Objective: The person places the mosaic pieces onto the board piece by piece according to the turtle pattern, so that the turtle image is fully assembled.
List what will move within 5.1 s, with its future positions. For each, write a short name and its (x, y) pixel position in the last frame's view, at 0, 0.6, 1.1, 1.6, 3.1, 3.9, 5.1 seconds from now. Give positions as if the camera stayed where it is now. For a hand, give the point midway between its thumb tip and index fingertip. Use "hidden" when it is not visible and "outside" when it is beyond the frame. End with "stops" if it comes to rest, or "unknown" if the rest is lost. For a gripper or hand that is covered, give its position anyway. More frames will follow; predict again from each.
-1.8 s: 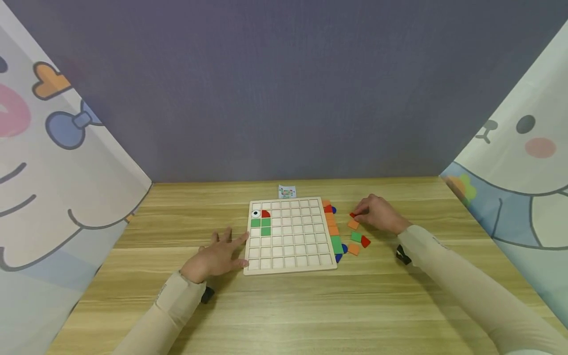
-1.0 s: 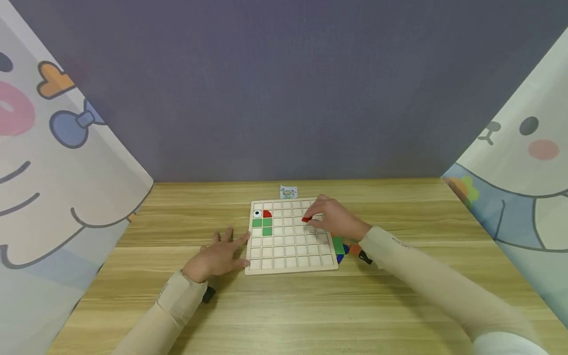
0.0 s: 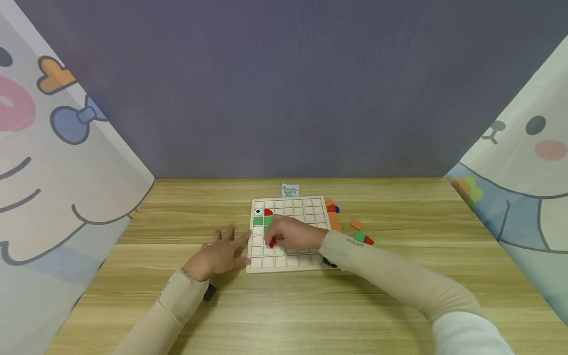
right hand: (267, 247) (265, 252) (264, 247) (265, 247) (272, 248) (330, 212) (343, 209)

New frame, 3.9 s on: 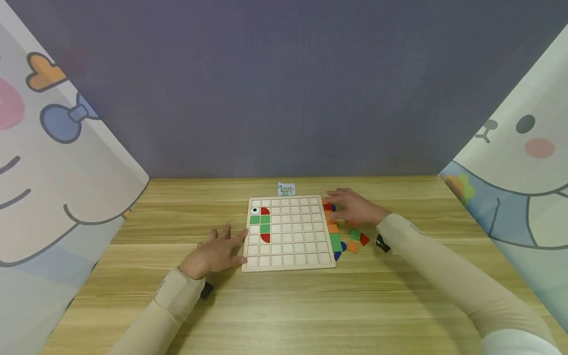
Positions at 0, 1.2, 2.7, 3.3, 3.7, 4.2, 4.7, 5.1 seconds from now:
red quarter-circle tile: (328, 207) (336, 203) (329, 200) (297, 208) (279, 216) (280, 215) (277, 220) (275, 220)
right hand: (327, 210) (339, 207) (331, 204) (297, 213) (279, 220) (280, 219) (276, 225) (275, 225)

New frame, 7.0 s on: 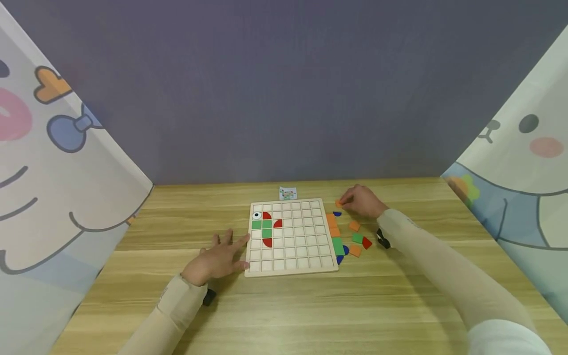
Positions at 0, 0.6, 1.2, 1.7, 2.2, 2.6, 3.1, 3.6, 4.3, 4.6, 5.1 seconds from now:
orange square tile: (339, 204) (311, 214) (284, 231) (277, 232) stops
orange square tile: (354, 227) (354, 227) (354, 227) (354, 227) (354, 227) (354, 227) (354, 227) (354, 227) (343, 218) (322, 227) (281, 243)
right hand: (342, 208) (313, 219) (284, 237) (276, 240) (277, 241) (292, 224) (339, 224) (355, 233) (344, 223) (322, 232) (280, 251)

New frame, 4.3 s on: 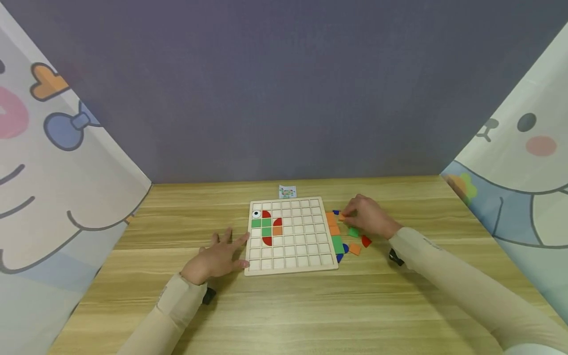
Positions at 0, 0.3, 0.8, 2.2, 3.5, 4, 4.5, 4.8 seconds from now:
orange square tile: (343, 217) (322, 226) (281, 241) stops
right hand: (344, 222) (322, 231) (280, 249) (322, 219) (350, 214) (354, 211) (347, 212) (349, 214)

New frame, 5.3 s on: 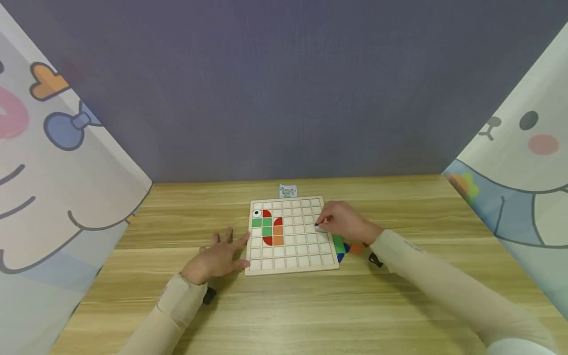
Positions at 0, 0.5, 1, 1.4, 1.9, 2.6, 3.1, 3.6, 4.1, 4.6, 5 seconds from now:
blue semicircle tile: (317, 224) (278, 253) stops
green square tile: (355, 232) (355, 232) (355, 232) (355, 232) (355, 232) (355, 229) (356, 227) (343, 217) (302, 217) (288, 221) (288, 221)
right hand: (319, 230) (278, 260) (279, 257) (295, 241) (341, 222) (344, 233) (358, 232) (345, 222) (303, 223) (288, 226) (290, 224)

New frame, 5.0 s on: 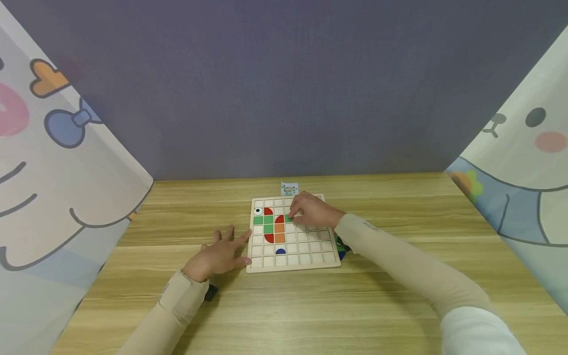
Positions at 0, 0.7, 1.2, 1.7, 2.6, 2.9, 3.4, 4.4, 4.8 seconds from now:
orange square tile: hidden (333, 212) (339, 209) (336, 209) (290, 227) stops
right hand: (291, 222) (339, 221) (343, 214) (335, 214) (288, 235) (289, 236) (312, 230) (347, 245) (353, 239)

